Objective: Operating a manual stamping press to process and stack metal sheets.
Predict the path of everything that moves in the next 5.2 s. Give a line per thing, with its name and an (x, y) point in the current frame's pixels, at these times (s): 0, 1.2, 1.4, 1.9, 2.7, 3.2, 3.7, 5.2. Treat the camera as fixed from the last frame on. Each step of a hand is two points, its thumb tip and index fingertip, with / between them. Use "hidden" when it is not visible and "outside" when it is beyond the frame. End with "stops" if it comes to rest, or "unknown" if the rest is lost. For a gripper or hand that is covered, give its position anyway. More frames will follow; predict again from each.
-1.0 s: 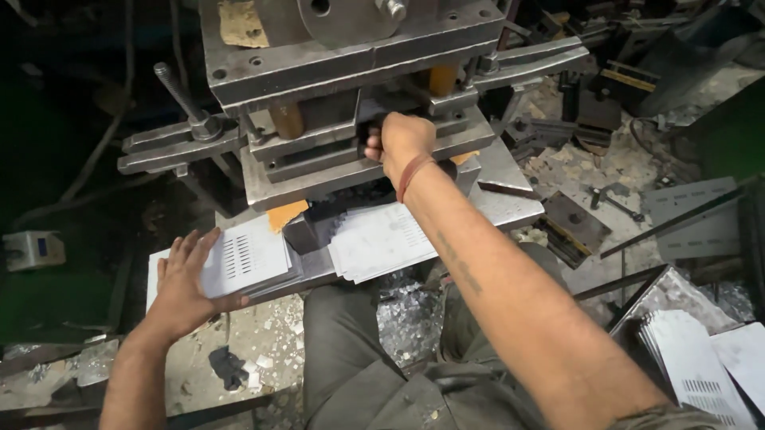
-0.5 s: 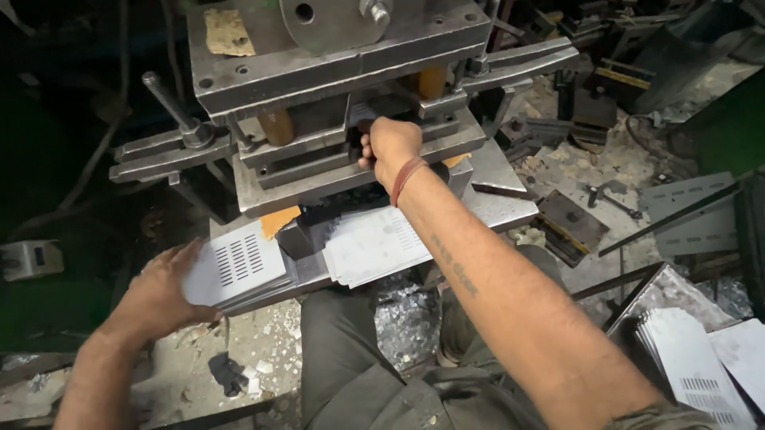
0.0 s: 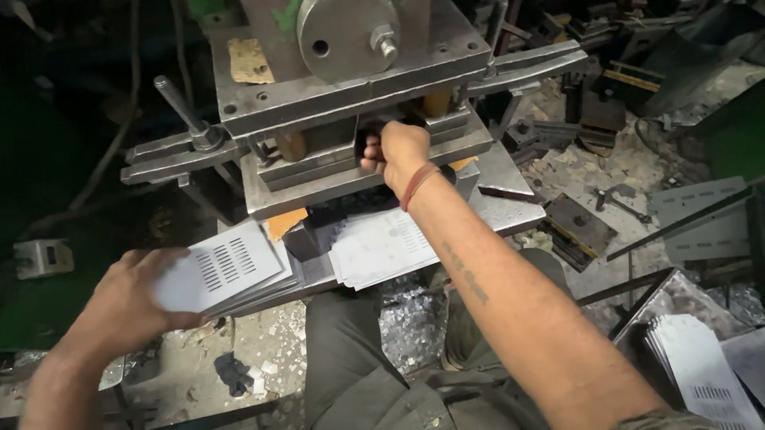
white slotted metal sheet: (374, 123) (380, 222) (382, 242) (382, 242) (382, 242) (382, 242) (382, 242) hidden
white slotted metal sheet: (215, 269) (383, 210) (383, 159) (381, 114) (381, 114) (380, 114) (381, 118) (379, 247)
white slotted metal sheet: hidden (204, 268) (204, 268) (204, 268) (204, 268) (232, 256) (208, 246) (379, 160)
left hand: (199, 330)/(182, 252) (344, 285)/(308, 231) (284, 282)/(246, 235) (260, 304)/(230, 239) (264, 305)/(231, 241) (239, 315)/(219, 238) (227, 318)/(197, 242) (239, 267)/(221, 236)
right hand: (389, 133)/(375, 133) (417, 235)/(406, 236) (415, 172)/(406, 179) (392, 137)/(384, 132) (397, 134)/(384, 127) (388, 138)/(372, 134) (388, 138)/(373, 128) (405, 208)/(392, 214)

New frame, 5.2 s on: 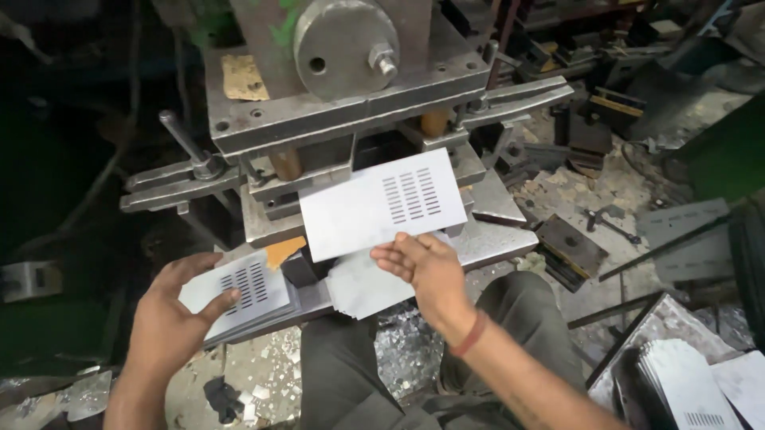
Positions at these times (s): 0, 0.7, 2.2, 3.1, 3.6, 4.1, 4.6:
white slotted metal sheet: (382, 204) (359, 190) (370, 159) (367, 155) (369, 150) (360, 189) (392, 261)
white slotted metal sheet: (229, 294) (229, 294) (220, 293) (210, 346) (207, 361) (198, 376) (225, 361)
left hand: (236, 296)/(218, 264) (248, 298)/(212, 268) (208, 354)/(199, 264) (229, 413)/(177, 325) (234, 423)/(182, 347) outside/(179, 358) (250, 429)/(205, 342)
right hand: (403, 237)/(390, 242) (391, 202)/(378, 206) (383, 166)/(370, 162) (379, 160)/(365, 161) (385, 157)/(369, 157) (403, 191)/(398, 196) (443, 277)/(433, 278)

